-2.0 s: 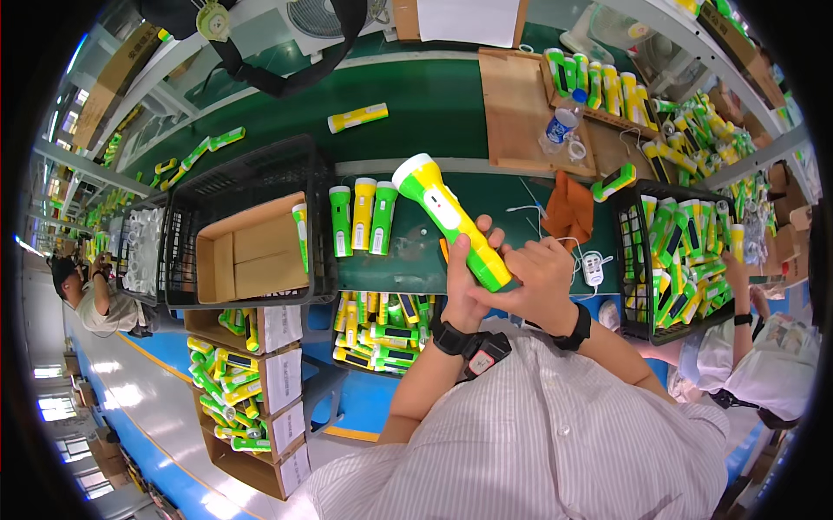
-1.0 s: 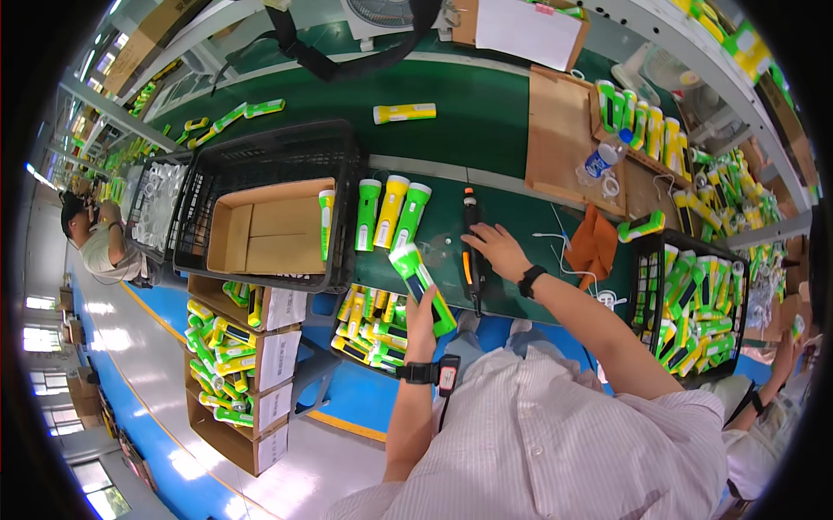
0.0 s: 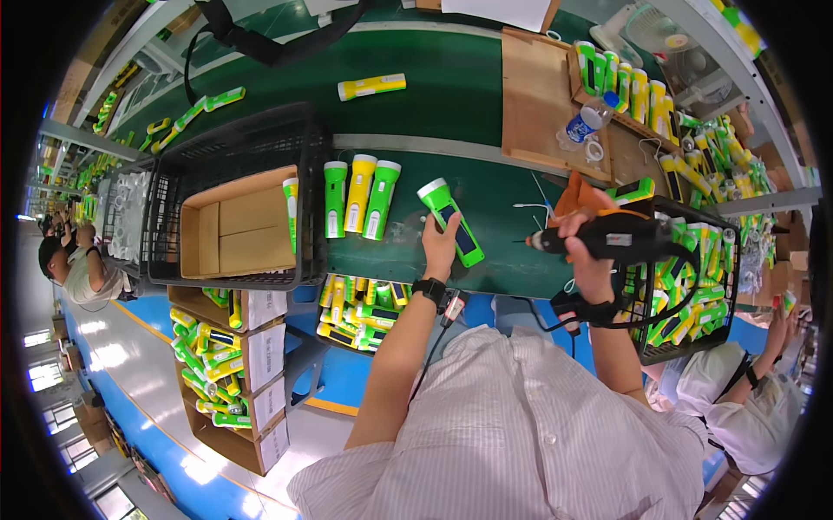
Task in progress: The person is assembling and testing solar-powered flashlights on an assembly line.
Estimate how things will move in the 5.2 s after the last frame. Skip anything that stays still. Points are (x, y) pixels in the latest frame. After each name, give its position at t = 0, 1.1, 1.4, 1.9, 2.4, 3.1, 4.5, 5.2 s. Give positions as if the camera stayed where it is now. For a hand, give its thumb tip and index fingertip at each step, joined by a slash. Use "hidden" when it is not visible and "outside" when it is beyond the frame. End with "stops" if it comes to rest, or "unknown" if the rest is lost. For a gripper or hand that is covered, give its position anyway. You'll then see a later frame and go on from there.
green and yellow solar flashlight: (452, 222) (457, 228) (458, 230) (459, 229) (452, 225) (443, 220) (414, 200) (490, 214)
black and orange electric screwdriver: (603, 239) (520, 257) (509, 272) (492, 281) (499, 279) (572, 229) (477, 203) (477, 203)
right hand: (565, 236)/(594, 186) (490, 269)/(500, 226) (482, 276)/(491, 242) (464, 286)/(478, 250) (467, 283)/(483, 255) (526, 234)/(554, 174) (424, 284)/(458, 264) (493, 259)/(522, 235)

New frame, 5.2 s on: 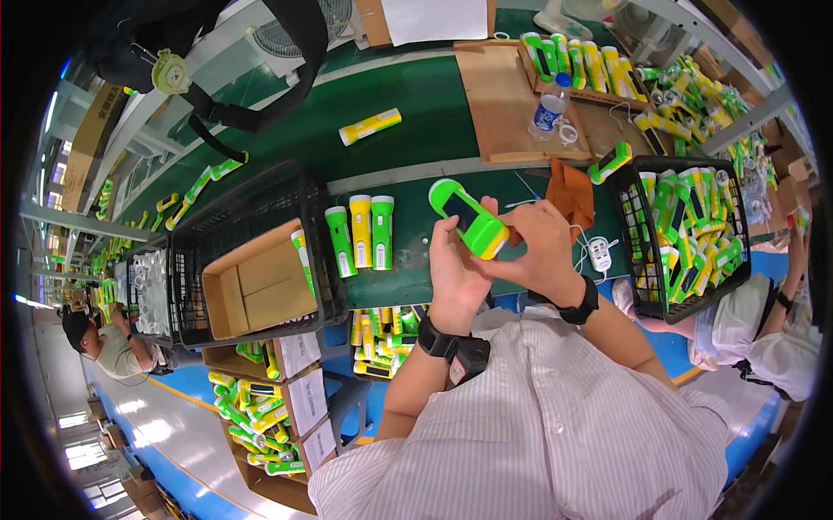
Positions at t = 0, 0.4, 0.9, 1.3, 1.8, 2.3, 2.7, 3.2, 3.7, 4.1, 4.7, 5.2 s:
green and yellow solar flashlight: (470, 220) (466, 221) (451, 234) (447, 247) (497, 268) (598, 279) (669, 237) (655, 222) (641, 214) hidden hidden hidden
green and yellow solar flashlight: (371, 126) (371, 126) (371, 126) (371, 126) (371, 126) (371, 126) (371, 126) (384, 144) (393, 178) (410, 250) (463, 234) (484, 241)
left hand: (450, 213)/(472, 200) (451, 211)/(481, 210) (384, 234)/(446, 207) (373, 255)/(440, 209) (517, 269)/(501, 239) (448, 218)/(445, 206) (369, 165)/(359, 140) (367, 164)/(358, 144) (376, 197)/(345, 173) (365, 231)/(389, 216) (425, 208)/(451, 208) (476, 221)/(485, 219)
right hand: (482, 258)/(501, 229) (487, 250)/(523, 227) (494, 278)/(506, 229) (489, 312)/(502, 262) (500, 272)/(505, 234) (591, 249)/(597, 230) (667, 261)/(680, 250) (656, 249)/(667, 241) (649, 211)/(663, 211) (674, 217)/(684, 206) (630, 208)/(635, 195) (599, 211)/(598, 196)

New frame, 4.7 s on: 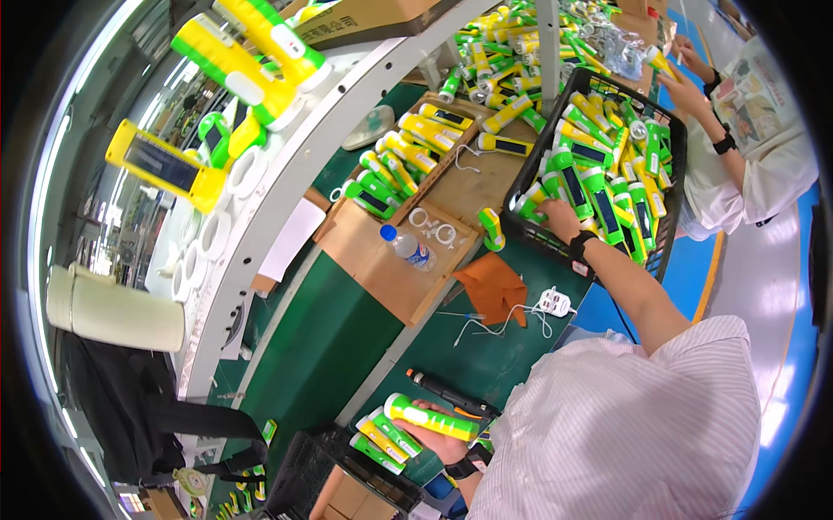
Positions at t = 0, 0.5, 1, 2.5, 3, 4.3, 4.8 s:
green and yellow solar flashlight: (431, 419) (441, 421) (470, 411) (448, 420) (438, 428) (454, 414) (460, 412)
white charging cable: (496, 328) (496, 328) (496, 328) (475, 322) (456, 332) (474, 365) (481, 360)
left hand: (394, 422)/(410, 405) (429, 407)/(437, 392) (458, 385)/(466, 378) (429, 407)/(439, 394) (460, 417)/(429, 404) (485, 413)/(437, 401) (489, 411)/(443, 397)
right hand: (542, 227)/(535, 214) (505, 310)/(494, 300) (498, 435)/(489, 421) (476, 334)/(460, 327) (452, 342)/(447, 340) (471, 390)/(458, 394) (476, 385)/(464, 390)

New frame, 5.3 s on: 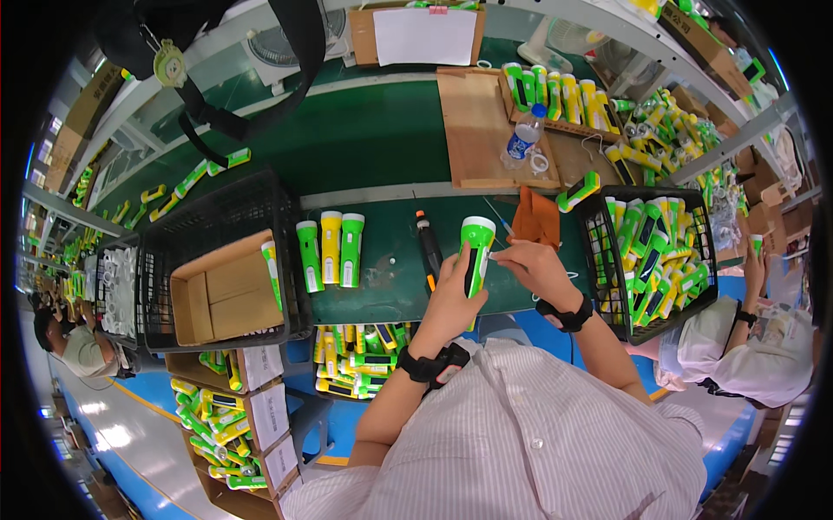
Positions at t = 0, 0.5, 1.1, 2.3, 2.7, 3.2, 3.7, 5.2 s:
green and yellow solar flashlight: (475, 264) (484, 261) (429, 220) (584, 260) (651, 287) (651, 272) hidden hidden
green and yellow solar flashlight: (272, 274) (272, 274) (272, 274) (272, 274) (272, 274) (272, 274) (279, 266) (478, 264)
white charging cable: (501, 257) (499, 259) (541, 229) (525, 228) stops
left hand: (481, 293)/(466, 241) (490, 300)/(481, 242) (427, 226)/(412, 191) (472, 275)/(479, 252) (317, 292)/(295, 270) (296, 298)/(284, 295) (293, 270)/(275, 274) (474, 247)/(472, 254)
right hand: (503, 262)/(499, 255) (513, 268)/(507, 261) (556, 217)/(560, 192) (569, 245)/(591, 225) (649, 284)/(671, 287) (656, 281)/(670, 276) (618, 240)/(630, 229) (468, 307)/(483, 279)

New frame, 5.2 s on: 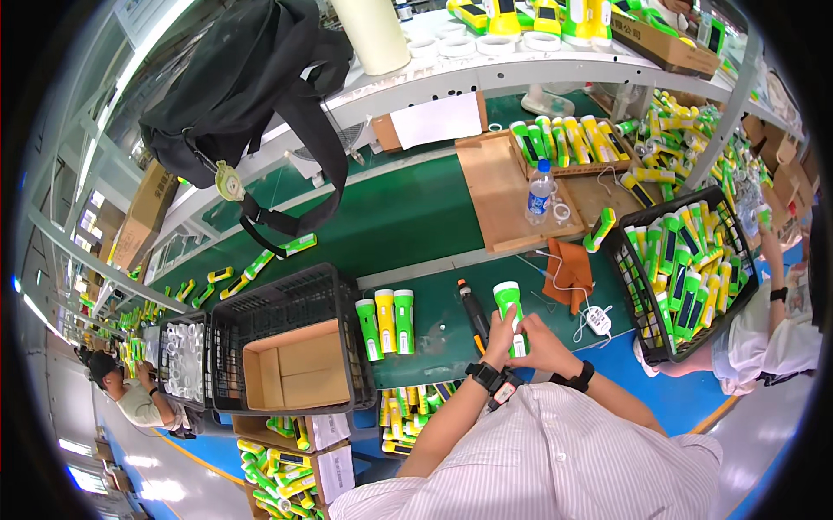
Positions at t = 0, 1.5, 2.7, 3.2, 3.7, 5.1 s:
green and yellow solar flashlight: (512, 318) (526, 323) (508, 307) (525, 310) (524, 315) (457, 308)
white charging cable: (557, 278) (557, 278) (540, 281) (539, 296) (541, 297) (542, 278)
left hand: (512, 304)/(512, 311) (530, 310)/(525, 300) (513, 315)/(495, 291) (542, 336)/(510, 286) (538, 337)/(509, 288) (472, 318)/(450, 290)
right hand: (511, 358)/(520, 331) (540, 313)/(555, 311) (541, 279)/(535, 275) (539, 297)/(538, 291) (540, 301)/(541, 298) (536, 283)/(533, 268)

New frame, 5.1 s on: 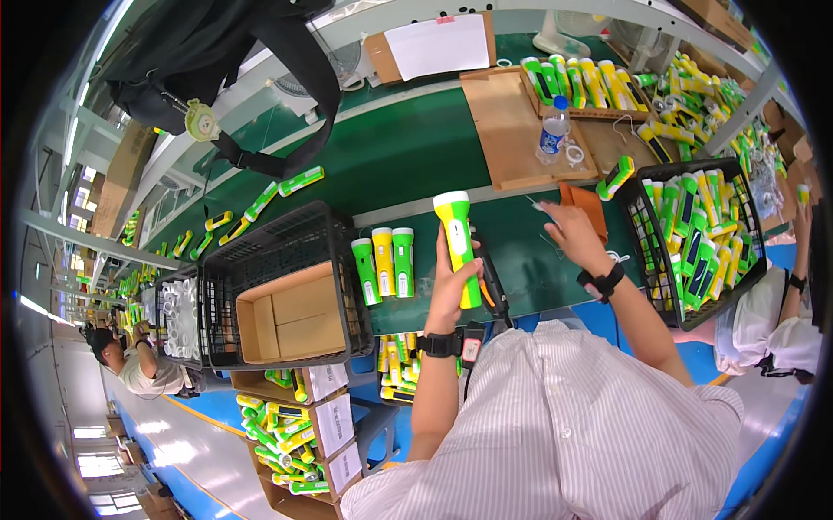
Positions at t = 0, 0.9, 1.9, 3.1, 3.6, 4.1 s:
green and yellow solar flashlight: (459, 250) (487, 241) (584, 260) (660, 208) (655, 200) (657, 198)
left hand: (475, 261)/(451, 229) (479, 254)/(468, 233) (451, 300)/(449, 285) (421, 302)/(398, 290) (422, 301)/(396, 296) (427, 295)/(405, 284)
right hand: (545, 225)/(543, 209) (500, 280)/(492, 239) (574, 258)/(593, 230) (659, 234)/(668, 215) (653, 228)/(659, 209) (646, 227)/(662, 210)

